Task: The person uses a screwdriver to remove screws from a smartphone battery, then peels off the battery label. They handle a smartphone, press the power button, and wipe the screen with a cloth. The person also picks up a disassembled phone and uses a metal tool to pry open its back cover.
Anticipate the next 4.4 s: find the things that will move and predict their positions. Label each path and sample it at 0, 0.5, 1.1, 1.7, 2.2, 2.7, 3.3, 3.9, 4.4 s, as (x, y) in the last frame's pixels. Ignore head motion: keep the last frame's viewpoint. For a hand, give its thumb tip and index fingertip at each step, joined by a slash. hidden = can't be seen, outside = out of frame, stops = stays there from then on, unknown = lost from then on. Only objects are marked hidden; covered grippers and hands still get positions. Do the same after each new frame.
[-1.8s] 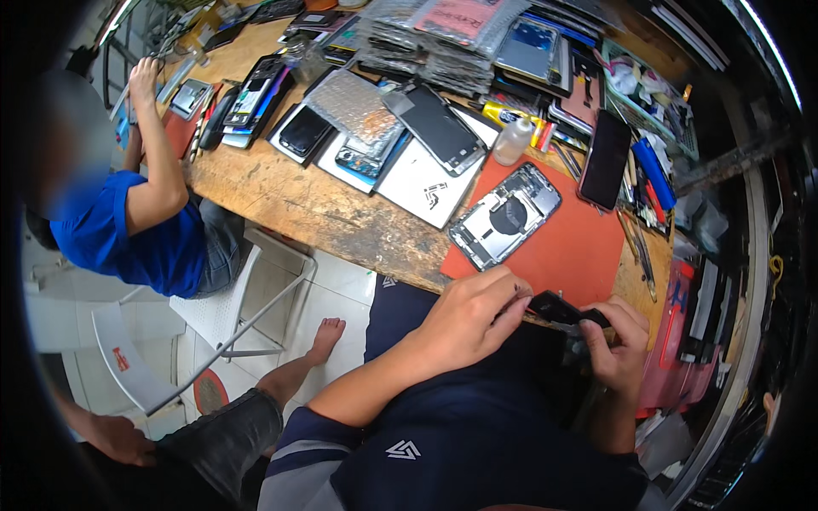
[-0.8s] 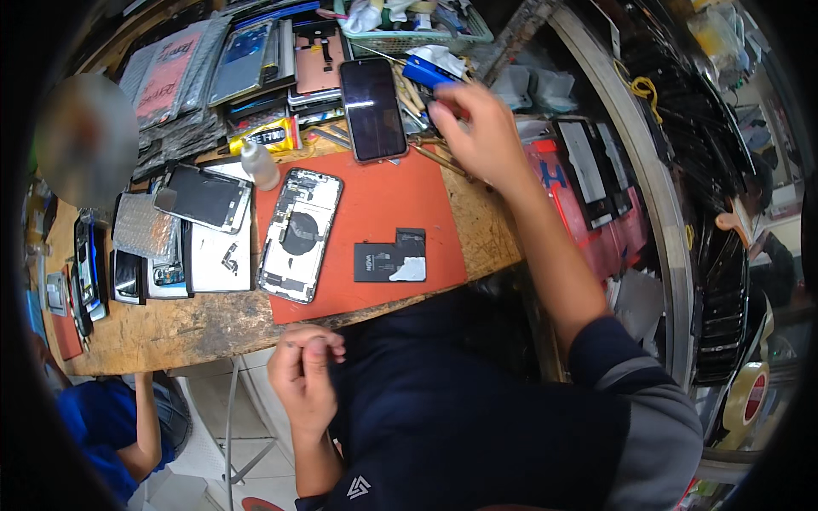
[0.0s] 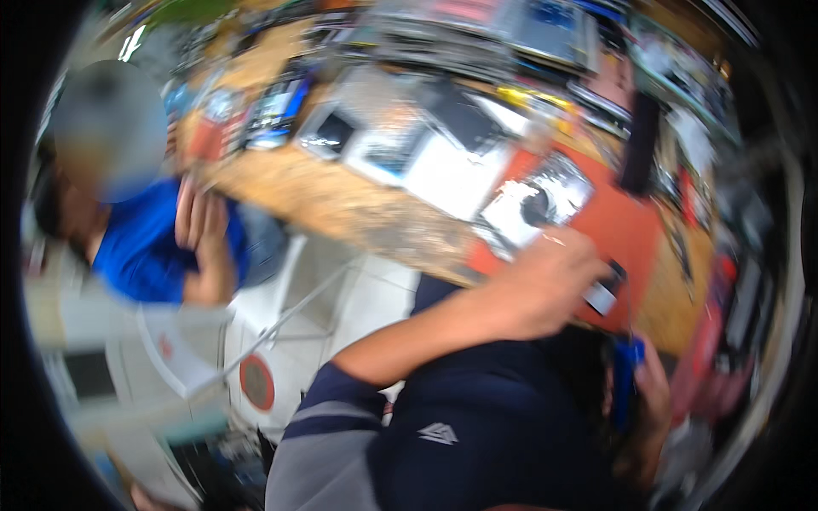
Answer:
black L-shaped phone battery: (605, 284) (589, 281) (599, 282) (587, 277) stops
blue rotary tool with metal rod: (626, 377) (617, 374) (591, 396) (602, 393) (608, 388) (609, 387) (611, 390) (616, 381) (613, 396)
left hand: (576, 294)/(601, 275) (533, 308)/(558, 292) (558, 297)/(583, 273) (552, 304)/(567, 285) stops
right hand: (642, 368)/(625, 328) (633, 366)/(613, 324) (588, 390)/(567, 358) (597, 391)/(572, 363) (602, 389)/(576, 357) (600, 399)/(575, 361) (601, 408)/(578, 362) (604, 388)/(586, 348) (599, 415)/(580, 368)

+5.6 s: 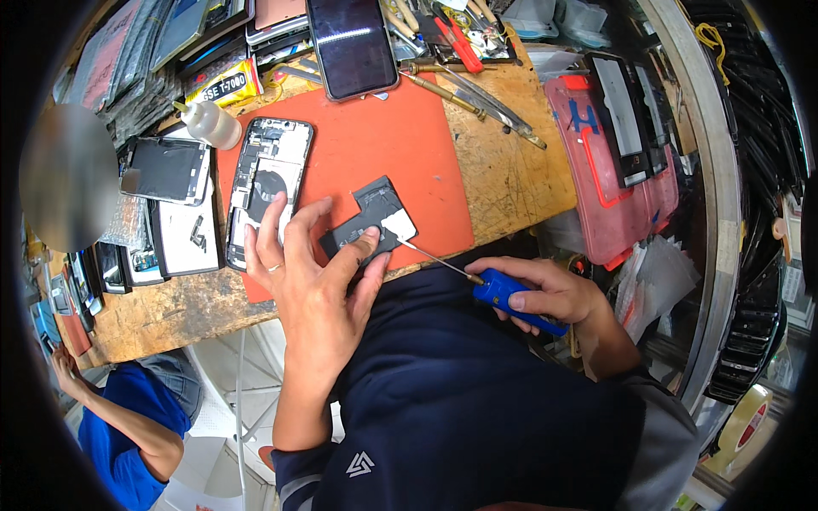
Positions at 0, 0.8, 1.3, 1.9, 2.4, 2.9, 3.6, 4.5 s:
black L-shaped phone battery: (372, 225) (370, 226) (371, 226) (376, 220) (408, 217) (386, 232) (383, 242) (383, 231)
blue rotary tool with metal rod: (515, 301) (518, 307) (509, 298) (511, 295) (533, 291) (531, 321) (535, 414) (520, 294)
left hand: (380, 263)/(370, 243) (384, 257)/(365, 243) (385, 257)/(367, 244) (393, 253)/(368, 244) (423, 257)/(401, 242) (385, 286)/(376, 269) (393, 462)/(408, 455) (412, 272)/(410, 265)
right hand: (510, 303)/(471, 266) (518, 315)/(470, 280) (503, 298)/(463, 263) (509, 296)/(471, 263) (542, 301)/(500, 260) (540, 342)/(489, 290) (561, 412)/(500, 409) (517, 313)/(483, 270)

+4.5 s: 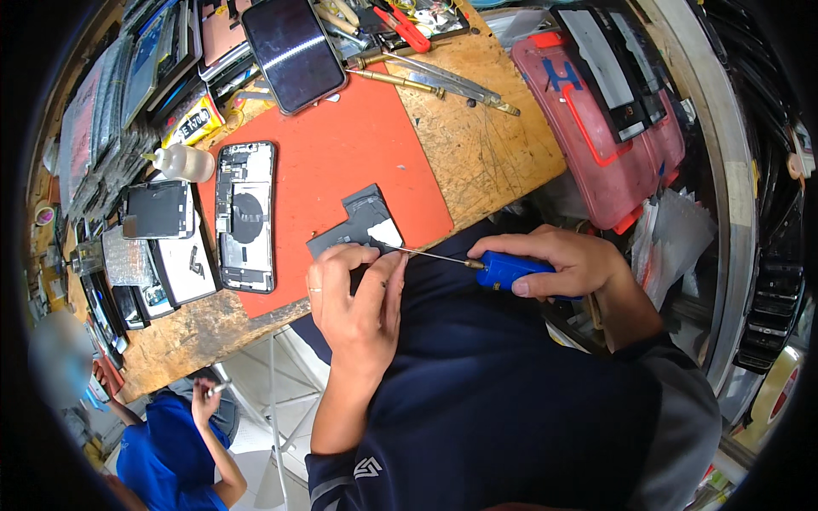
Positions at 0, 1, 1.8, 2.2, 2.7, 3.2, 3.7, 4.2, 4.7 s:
blue rotary tool with metal rod: (518, 273) (524, 271) (528, 262) (533, 274) (521, 260) (570, 275) (570, 337) (501, 137) (513, 137)
left hand: (398, 266)/(391, 259) (395, 266)/(388, 263) (399, 262)/(392, 259) (401, 265)/(394, 261) (402, 261)/(395, 259) (416, 267)/(405, 257) (422, 422)/(411, 411) (214, 263)/(211, 262) (140, 333)/(117, 328)
right hand: (515, 294)/(475, 252) (533, 293)/(484, 255) (527, 284)/(486, 242) (547, 301)/(496, 265) (521, 279)/(478, 240) (581, 295)/(535, 255) (580, 350)/(520, 332) (501, 106)/(475, 67) (521, 101)/(492, 65)

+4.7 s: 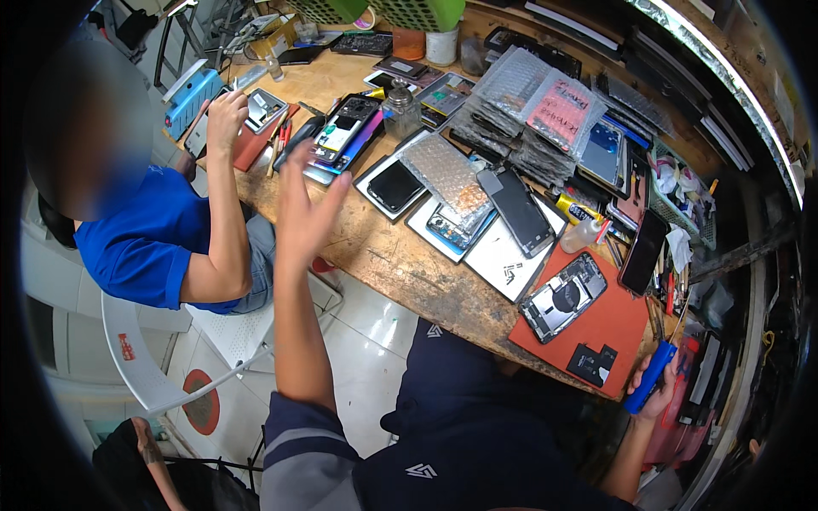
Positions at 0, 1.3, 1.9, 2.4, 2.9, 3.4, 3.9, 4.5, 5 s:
smartphone with light blue back: hidden (336, 150) (339, 149) (314, 128) (313, 129) (324, 146) stops
disassembled black phone frame: (343, 130) (320, 96) stops
left hand: (369, 210)/(341, 168) (320, 116)/(287, 95) (333, 181)/(301, 148) (288, 141)/(294, 161) (295, 147)/(293, 147) (315, 182)/(280, 134) stops

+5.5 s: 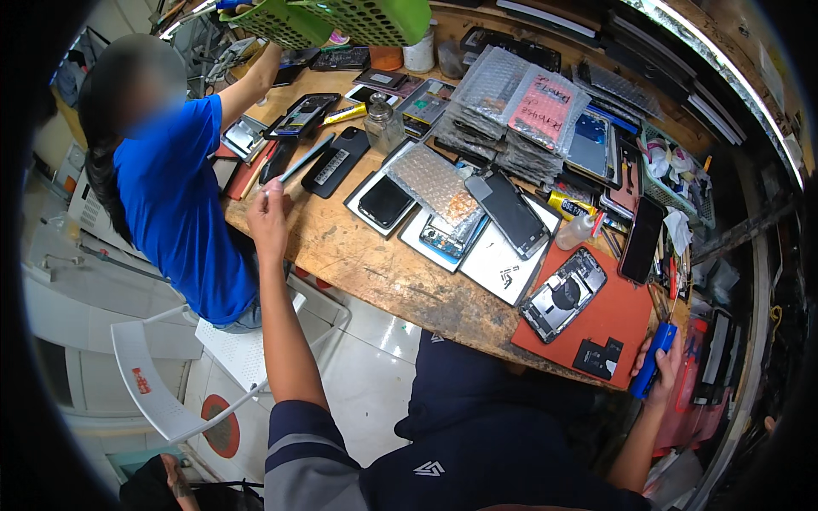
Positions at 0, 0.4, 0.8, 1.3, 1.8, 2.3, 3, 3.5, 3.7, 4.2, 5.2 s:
blue rotary tool with metal rod: (653, 359) (676, 358) (662, 292) (679, 303) (683, 314) (687, 323) (678, 315) (679, 310) (678, 313) (689, 316) (693, 318)
smartphone with light blue back: (304, 160) (380, 200) (628, 281) (649, 306) (647, 319) (653, 328) (649, 318) (650, 314) (646, 313) (658, 318) (657, 322)
left hand: (280, 186)/(280, 180) (381, 250)/(401, 240) (604, 336)/(616, 325) (629, 361)/(632, 349) (627, 376)/(634, 348) (624, 390)/(636, 368) (615, 404)/(635, 365) (630, 381)/(637, 352) (631, 374)/(630, 349) (627, 393)/(637, 351) (613, 385)/(635, 353)
right hand: (660, 349)/(672, 317) (663, 352)/(678, 323) (661, 282)/(652, 251) (682, 325)/(636, 263) (686, 338)/(639, 268) (686, 350)/(645, 280) (675, 338)/(636, 277) (677, 331)/(638, 271) (677, 334)/(639, 268) (688, 340)/(650, 273) (693, 342)/(653, 275)

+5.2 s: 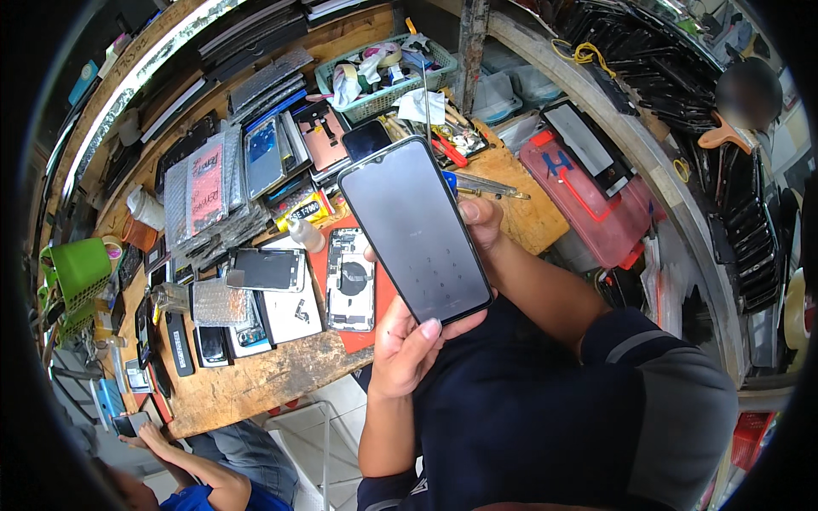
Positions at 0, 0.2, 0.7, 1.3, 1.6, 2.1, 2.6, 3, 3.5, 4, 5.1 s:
blue rotary tool with metal rod: (450, 185) (445, 190) (443, 198) (435, 210) (438, 212) (438, 212) (447, 209) (454, 207) (480, 202) (503, 210) (562, 328)
smartphone with light blue back: (415, 233) (414, 237) (411, 243) (404, 255) (407, 255) (405, 258) (412, 256) (418, 255) (315, 262) (180, 379) hidden
left hand: (436, 322)/(442, 267) (436, 317)/(441, 268) (441, 332)/(439, 270) (445, 322)/(432, 269) (449, 331)/(435, 271) (443, 330)/(434, 273) (449, 327)/(448, 276) (453, 324)/(453, 274) (350, 321)/(318, 286) (185, 401)/(189, 394) (433, 421)/(422, 415)
right hand: (469, 208)/(369, 204) (463, 211)/(367, 206) (461, 220)/(364, 215) (449, 240)/(363, 219) (456, 243)/(363, 221) (457, 251)/(365, 220) (465, 248)/(371, 219) (472, 247)/(375, 218) (505, 174)/(450, 158) (495, 179)/(471, 157) (575, 348)/(520, 331)

